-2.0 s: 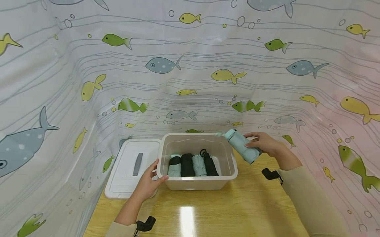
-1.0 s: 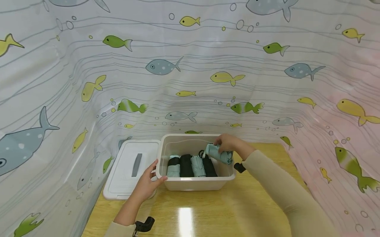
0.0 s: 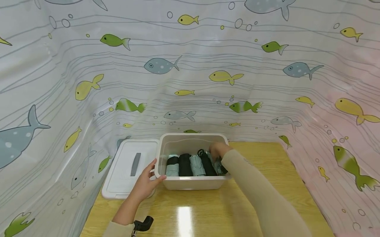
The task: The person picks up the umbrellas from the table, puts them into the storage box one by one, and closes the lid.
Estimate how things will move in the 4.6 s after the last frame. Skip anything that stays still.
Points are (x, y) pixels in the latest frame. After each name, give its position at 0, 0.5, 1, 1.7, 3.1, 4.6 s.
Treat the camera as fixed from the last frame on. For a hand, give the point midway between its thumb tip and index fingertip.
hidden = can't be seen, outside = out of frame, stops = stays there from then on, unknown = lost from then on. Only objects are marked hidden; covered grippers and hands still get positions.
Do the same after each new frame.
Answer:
right hand: (209, 159) (206, 162) (200, 155) (201, 164) (206, 161) (228, 167)

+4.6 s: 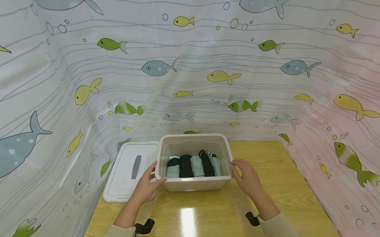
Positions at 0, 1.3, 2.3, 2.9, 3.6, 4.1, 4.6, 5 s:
left hand: (157, 170) (157, 170) (148, 169) (131, 159) (132, 162) (133, 166) stops

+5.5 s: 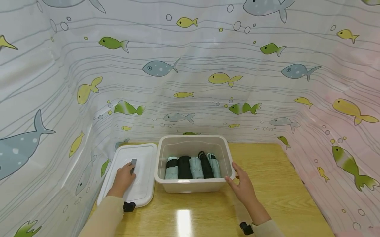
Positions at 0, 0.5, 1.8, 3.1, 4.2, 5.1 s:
white box lid with gray handle: (129, 174) (127, 171) (141, 155) (179, 157) (192, 156) (193, 157)
left hand: (129, 170) (125, 170) (135, 153) (178, 156) (192, 157) (192, 158)

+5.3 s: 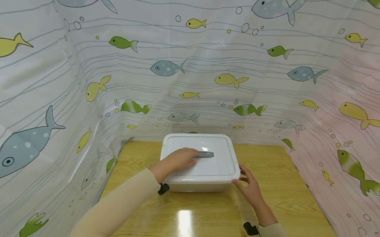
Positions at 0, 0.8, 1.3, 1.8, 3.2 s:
left hand: (195, 159) (178, 159) (171, 164) (172, 170) unknown

